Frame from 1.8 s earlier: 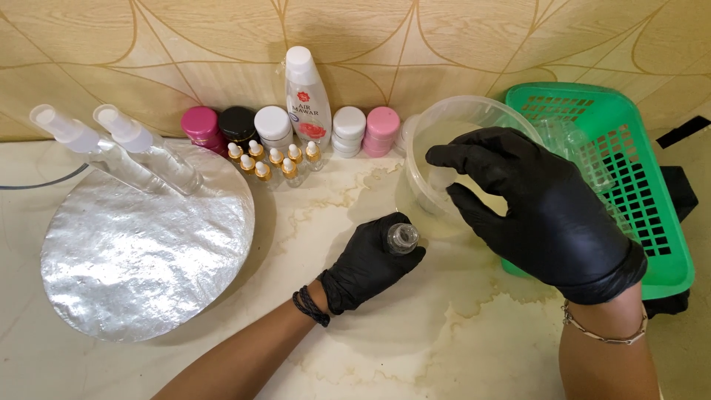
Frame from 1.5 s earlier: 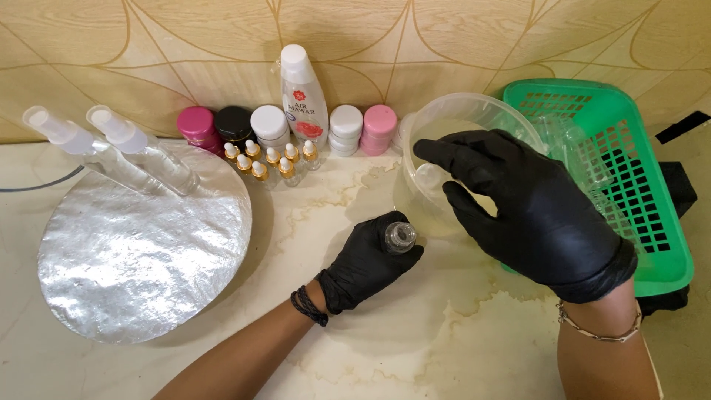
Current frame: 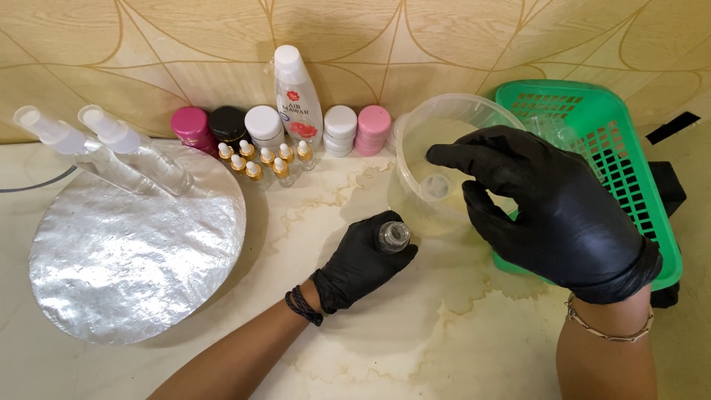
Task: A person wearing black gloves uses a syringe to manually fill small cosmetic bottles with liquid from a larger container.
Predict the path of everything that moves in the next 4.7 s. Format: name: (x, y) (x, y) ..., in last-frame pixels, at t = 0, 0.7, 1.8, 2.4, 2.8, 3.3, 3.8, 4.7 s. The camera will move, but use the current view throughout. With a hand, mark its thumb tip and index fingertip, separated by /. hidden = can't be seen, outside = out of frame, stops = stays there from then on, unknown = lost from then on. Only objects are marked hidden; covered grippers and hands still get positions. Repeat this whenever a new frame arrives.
clear plastic syringe: (437, 187) (442, 182) (446, 167) (457, 167) (449, 155) (507, 164) (439, 169) (447, 178)
right hand: (475, 185)/(435, 151) (444, 186)/(432, 156) (456, 167)/(464, 162) (472, 164)/(473, 154) (471, 163)/(466, 142) (521, 151)/(502, 137) (453, 180)/(449, 171) (452, 155)/(448, 132)

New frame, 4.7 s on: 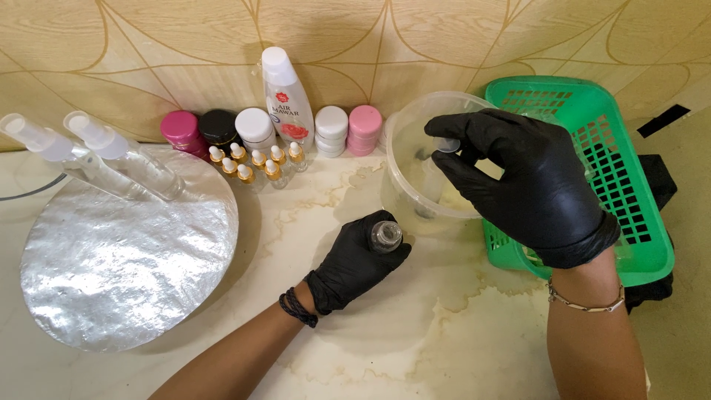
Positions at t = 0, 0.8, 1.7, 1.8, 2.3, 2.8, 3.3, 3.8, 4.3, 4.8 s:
clear plastic syringe: (435, 176) (442, 177) (443, 176) (436, 188) (432, 194) (425, 201) (420, 199) (416, 197) (410, 196) (414, 183)
right hand: (440, 152)/(434, 130) (436, 179)/(430, 157) (437, 178)/(434, 152) (432, 198)/(421, 166) (458, 202)/(413, 174) (448, 209)/(412, 173) (446, 216)/(407, 184) (443, 200)/(402, 173) (425, 192)/(396, 169) (415, 190)/(394, 156)

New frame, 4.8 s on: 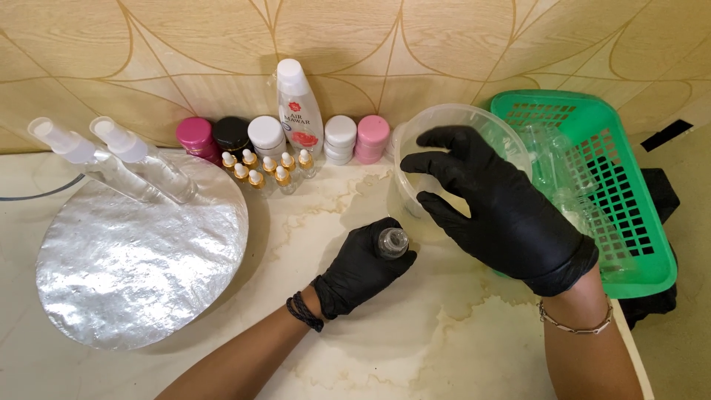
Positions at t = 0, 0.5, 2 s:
right hand: (423, 198)/(403, 165) (419, 198)/(406, 144) (439, 193)/(430, 154)

